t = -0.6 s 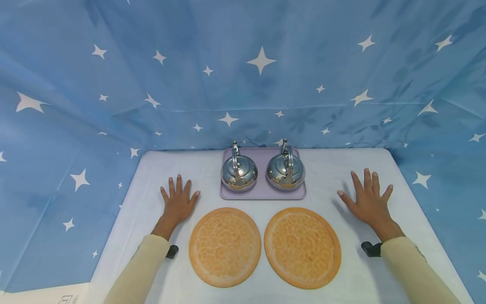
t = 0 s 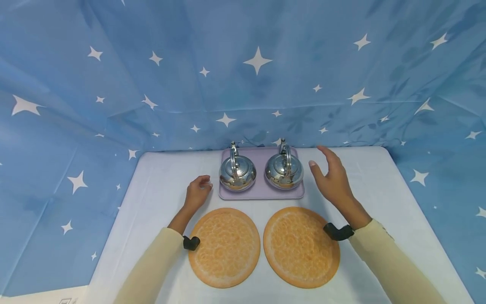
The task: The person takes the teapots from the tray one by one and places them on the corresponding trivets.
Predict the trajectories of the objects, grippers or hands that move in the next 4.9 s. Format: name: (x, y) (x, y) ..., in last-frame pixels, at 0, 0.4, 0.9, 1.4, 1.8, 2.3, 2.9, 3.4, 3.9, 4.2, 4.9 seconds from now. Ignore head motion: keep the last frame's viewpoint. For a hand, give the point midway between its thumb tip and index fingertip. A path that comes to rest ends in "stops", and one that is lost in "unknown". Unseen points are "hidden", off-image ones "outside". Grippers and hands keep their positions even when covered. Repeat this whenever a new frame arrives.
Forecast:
shiny steel teapot: (238, 173) (238, 173) (238, 173) (237, 173) (238, 173) (237, 179) (231, 203) (228, 227) (225, 247) stops
left hand: (214, 181) (220, 182) stops
right hand: (319, 154) (279, 156) (250, 162) (237, 166) (238, 167) (238, 173) (233, 197) (231, 226) (224, 249) (223, 258) (227, 248)

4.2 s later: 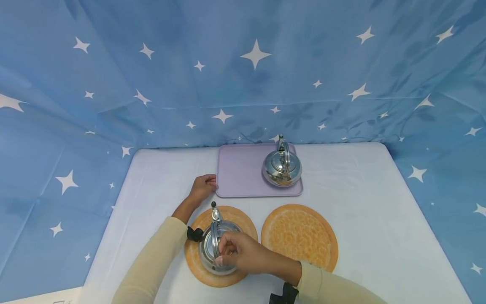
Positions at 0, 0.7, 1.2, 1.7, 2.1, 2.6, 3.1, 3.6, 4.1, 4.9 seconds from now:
shiny steel teapot: (282, 168) (282, 168) (282, 168) (282, 168) (282, 168) (282, 168) (281, 169) (281, 169) (281, 172) (288, 196)
right hand: (221, 260) (225, 250) (259, 212) (292, 190) (309, 171) (303, 155) (289, 157) (288, 159) (290, 162) (299, 190)

